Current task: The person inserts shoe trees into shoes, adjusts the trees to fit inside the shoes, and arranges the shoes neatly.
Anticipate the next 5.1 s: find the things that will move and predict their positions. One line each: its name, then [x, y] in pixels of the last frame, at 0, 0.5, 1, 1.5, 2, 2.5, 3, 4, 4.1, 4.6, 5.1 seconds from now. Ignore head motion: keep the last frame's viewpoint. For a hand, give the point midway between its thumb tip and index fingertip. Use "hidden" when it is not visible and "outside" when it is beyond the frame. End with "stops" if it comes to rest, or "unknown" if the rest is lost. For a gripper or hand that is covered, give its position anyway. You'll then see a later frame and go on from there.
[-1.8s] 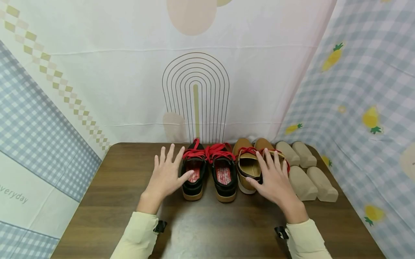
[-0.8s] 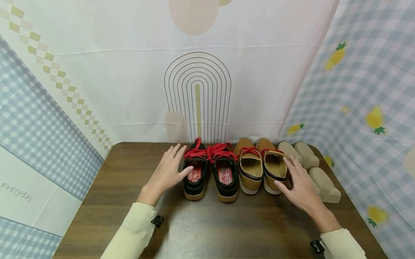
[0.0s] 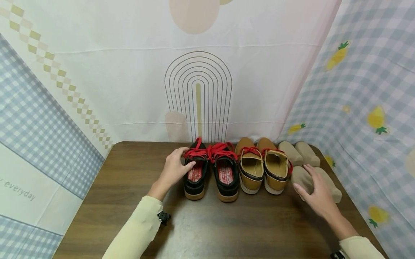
beige foam shoe tree: [303, 181] [303, 182] [303, 182] [303, 182] [303, 182] [303, 181] [305, 181] [310, 171] [310, 169] [299, 165] [283, 162]
right hand: [300, 173] [307, 177] [308, 182] [308, 184] [307, 184] [307, 185] [310, 185] [317, 175] [316, 173] [306, 170] [291, 167]

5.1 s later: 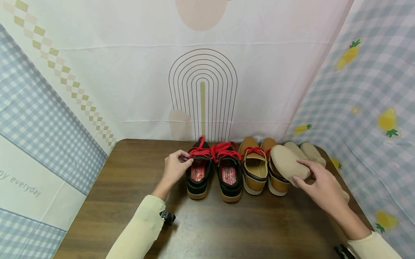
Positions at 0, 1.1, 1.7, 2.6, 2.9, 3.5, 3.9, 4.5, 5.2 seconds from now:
beige foam shoe tree: [289, 164] [251, 164] [238, 164] [221, 174] [215, 175] [209, 175] [205, 174] [200, 172] [199, 173]
right hand: [296, 169] [259, 165] [245, 164] [227, 174] [221, 175] [213, 174] [208, 174] [202, 171] [201, 172]

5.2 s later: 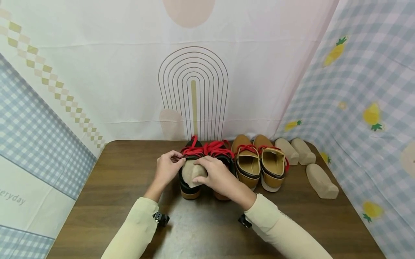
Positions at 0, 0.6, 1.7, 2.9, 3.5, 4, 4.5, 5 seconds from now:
right hand: [194, 172] [191, 170] [190, 165] [192, 163] [192, 165] [193, 161] stops

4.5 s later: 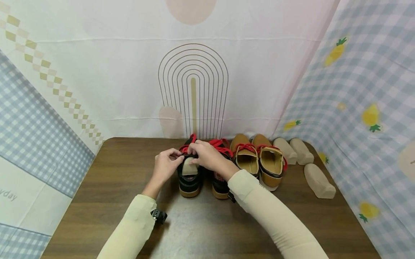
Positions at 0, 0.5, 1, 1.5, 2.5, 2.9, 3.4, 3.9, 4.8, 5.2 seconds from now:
left hand: [184, 156] [184, 156] [184, 156] [184, 156] [185, 156] [184, 155] [188, 149] [195, 148] [213, 152] [216, 154]
right hand: [191, 159] [191, 160] [190, 158] [191, 158] [192, 157] [201, 153] [220, 153] [245, 160] [278, 167] [294, 168]

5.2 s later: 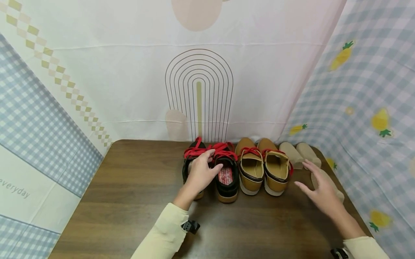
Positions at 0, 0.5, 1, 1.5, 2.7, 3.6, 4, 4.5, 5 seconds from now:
beige foam shoe tree: [329, 186] [329, 186] [324, 185] [325, 185] [326, 185] [325, 185] [323, 181] [319, 175] [313, 172]
right hand: [300, 172] [314, 175] [325, 180] [327, 186] [328, 186] [329, 186] [327, 184] [323, 178] [316, 175]

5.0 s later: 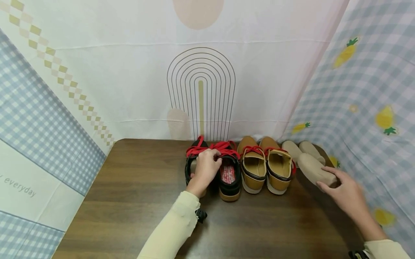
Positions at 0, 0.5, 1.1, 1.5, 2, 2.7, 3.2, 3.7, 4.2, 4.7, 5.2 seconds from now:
beige foam shoe tree: [316, 170] [305, 167] [292, 168] [282, 169] [268, 170] [255, 173] [245, 176] [240, 176] [236, 175] [233, 173] [231, 172]
right hand: [320, 174] [310, 172] [297, 172] [286, 173] [275, 174] [261, 176] [252, 178] [245, 178] [241, 176] [237, 173] [234, 172]

